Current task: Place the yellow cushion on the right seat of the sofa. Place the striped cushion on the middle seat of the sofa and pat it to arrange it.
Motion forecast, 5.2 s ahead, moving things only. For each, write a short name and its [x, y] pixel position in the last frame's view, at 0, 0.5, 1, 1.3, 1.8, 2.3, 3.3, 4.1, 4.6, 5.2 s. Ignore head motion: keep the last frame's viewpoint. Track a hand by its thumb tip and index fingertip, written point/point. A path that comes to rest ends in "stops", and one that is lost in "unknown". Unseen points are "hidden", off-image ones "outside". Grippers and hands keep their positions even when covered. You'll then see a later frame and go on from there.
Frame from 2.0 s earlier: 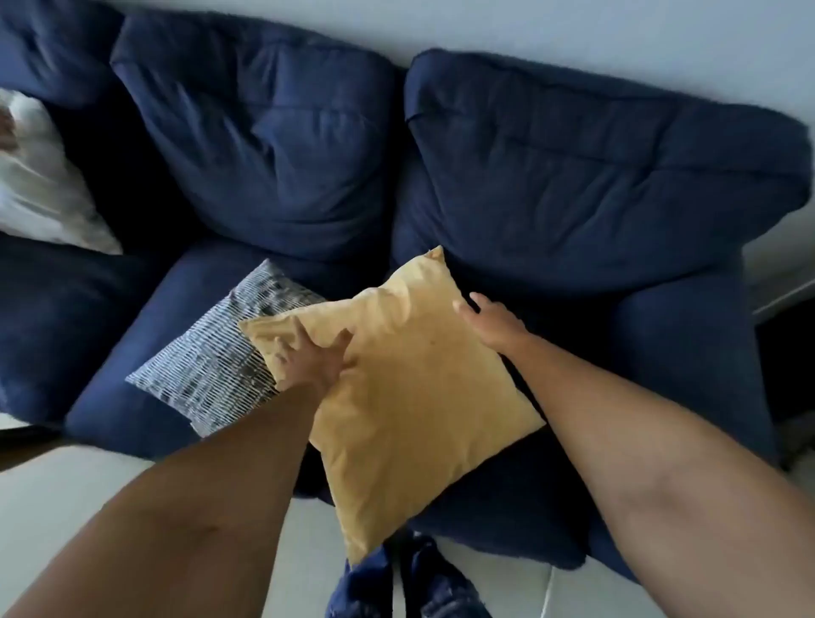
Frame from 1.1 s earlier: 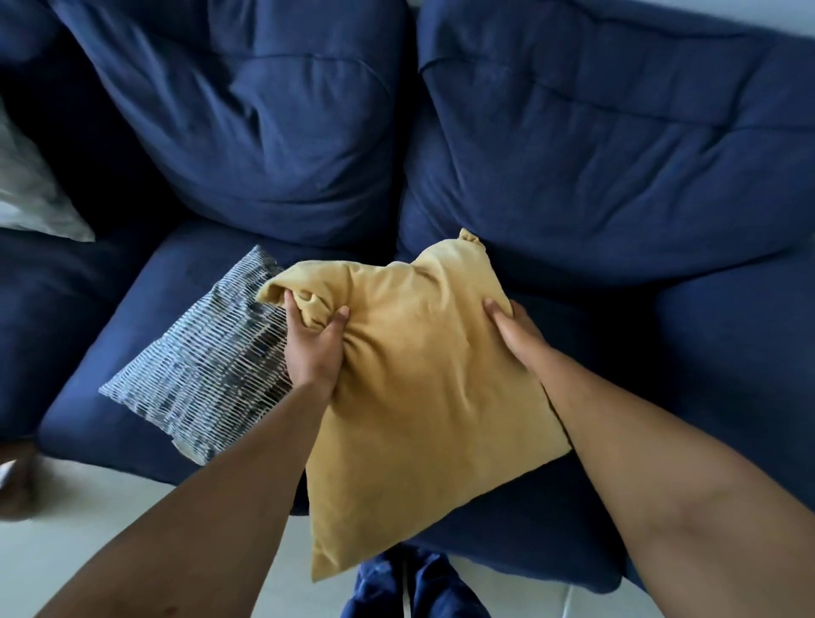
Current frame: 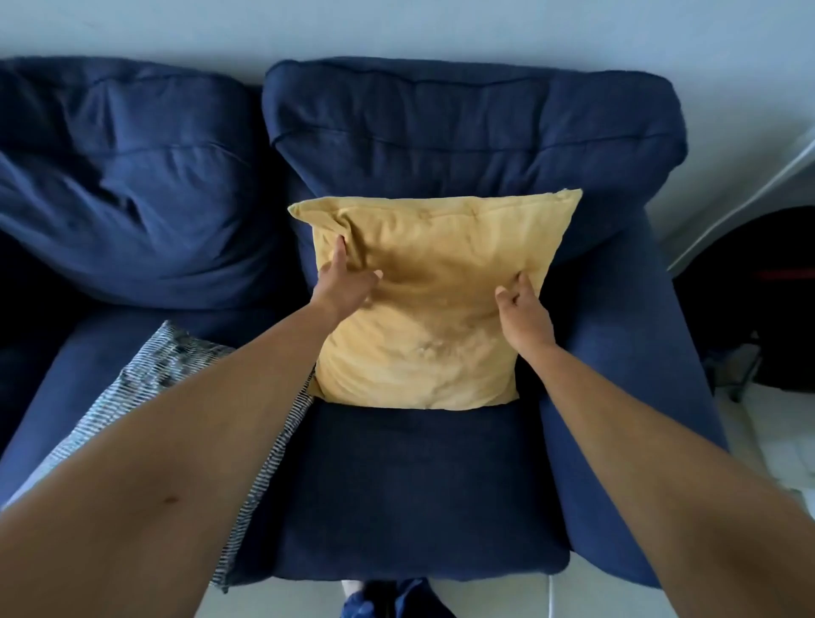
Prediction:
black and white striped cushion: [159, 376] [159, 376] [159, 376] [67, 449] outside outside outside outside [70, 252] [4, 245]
left hand: [379, 268]/[337, 236] [295, 319]/[292, 309] [104, 398]/[99, 389] [133, 380]/[106, 361] [70, 345]/[69, 345] [34, 253]/[45, 254] outside outside [94, 330]/[86, 307] [53, 294]/outside
right hand: [502, 286]/[524, 271] [396, 302]/[392, 282] [246, 366]/[275, 372] [252, 388]/[307, 397] [186, 318]/[231, 304] [189, 267]/[231, 249] [193, 201]/[203, 201] [183, 210]/[196, 210] [187, 323]/[228, 302] [159, 288]/[213, 258]

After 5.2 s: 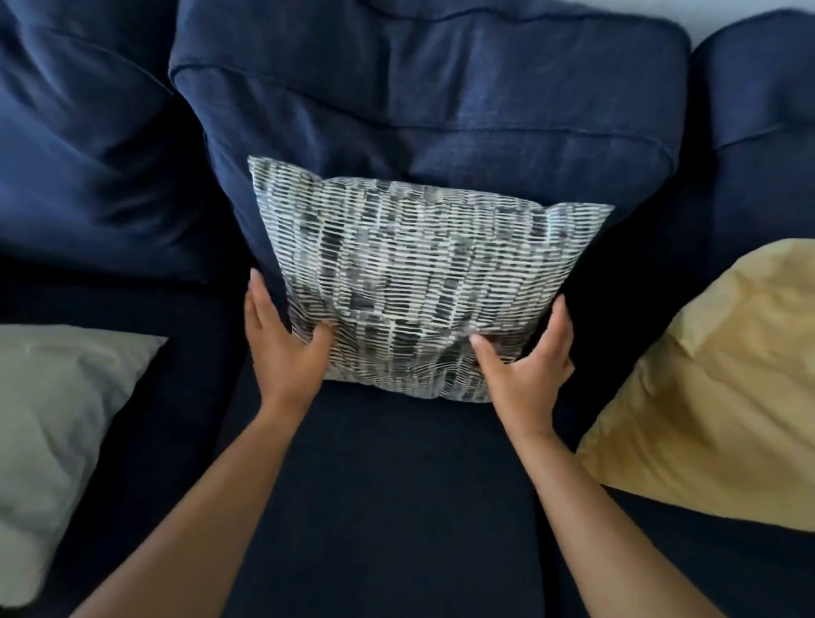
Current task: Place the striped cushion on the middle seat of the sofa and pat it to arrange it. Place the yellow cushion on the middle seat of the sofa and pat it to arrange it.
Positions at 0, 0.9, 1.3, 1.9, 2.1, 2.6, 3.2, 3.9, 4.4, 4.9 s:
black and white striped cushion: [414, 287] [420, 289] [419, 286] [418, 286] [418, 288] [417, 289] [413, 284] [395, 286] stops
left hand: [328, 319]/[258, 272] [379, 292]/[366, 247] [402, 247]/[385, 195] [415, 247]/[403, 197] [353, 245]/[337, 199] [372, 297]/[358, 254] [357, 237]/[348, 192] [581, 290]/[588, 265] outside/[746, 261] outside/[814, 261]
right hand: [479, 332]/[556, 300] [447, 290]/[455, 242] [420, 244]/[446, 189] [433, 243]/[459, 189] [508, 253]/[541, 209] [455, 298]/[467, 251] [473, 265]/[490, 214] [755, 330]/[729, 305] outside outside

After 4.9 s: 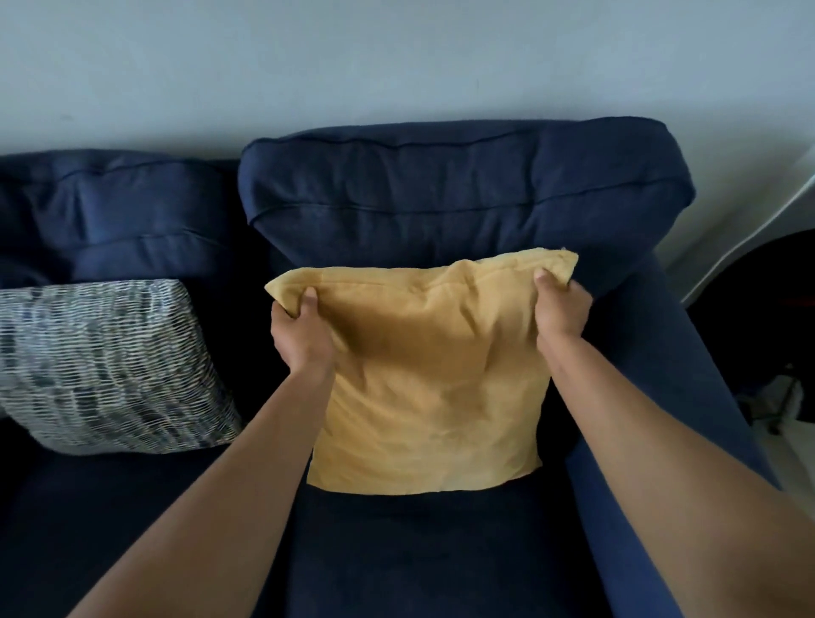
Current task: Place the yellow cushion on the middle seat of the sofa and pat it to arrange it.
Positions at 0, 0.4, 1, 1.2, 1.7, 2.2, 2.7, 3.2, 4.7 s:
yellow cushion: [429, 376] [419, 336] [419, 334] [420, 338] [422, 324] [420, 318] [414, 323] [420, 324] [426, 340]
left hand: [303, 288]/[304, 289] [279, 280]/[282, 285] [285, 257]/[281, 264] [294, 265]/[224, 256] [376, 286]/[361, 246] [357, 259]/[346, 223] [412, 349]/[401, 302] [394, 341]/[386, 301] [393, 271]/[375, 223]
right hand: [542, 271]/[543, 279] [560, 247]/[548, 258] [575, 254]/[569, 258] [557, 255]/[597, 235] [473, 282]/[484, 245] [473, 263]/[482, 230] [478, 268]/[487, 233] [452, 343]/[449, 306] [502, 264]/[527, 217]

